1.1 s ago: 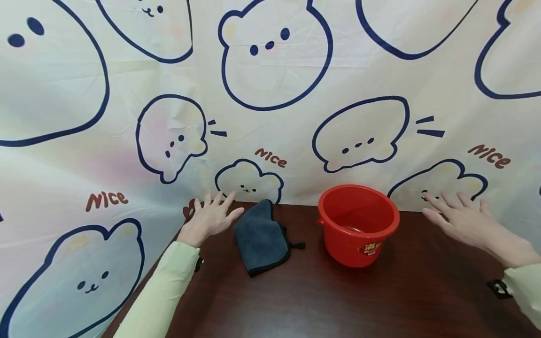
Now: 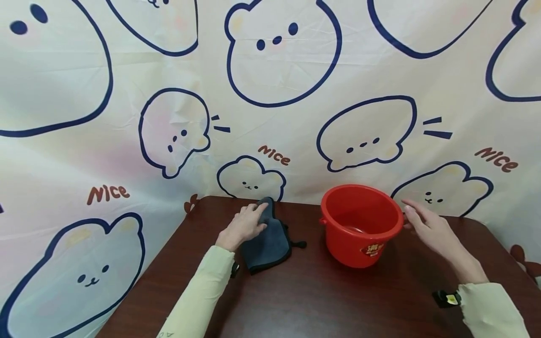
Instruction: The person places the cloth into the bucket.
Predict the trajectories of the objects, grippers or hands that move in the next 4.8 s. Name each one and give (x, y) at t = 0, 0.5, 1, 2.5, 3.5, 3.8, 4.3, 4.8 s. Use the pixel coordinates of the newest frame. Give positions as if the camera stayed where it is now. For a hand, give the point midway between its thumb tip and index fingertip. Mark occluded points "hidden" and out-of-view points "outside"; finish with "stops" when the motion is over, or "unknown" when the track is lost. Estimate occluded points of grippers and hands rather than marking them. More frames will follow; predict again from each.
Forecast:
dark blue-gray cloth: (266, 241) (268, 240) (269, 243) (272, 235) (295, 200) (309, 191) (335, 189) (360, 195)
left hand: (262, 215) (262, 226) (261, 234) (257, 223) (280, 182) (292, 173) (315, 168) (336, 172)

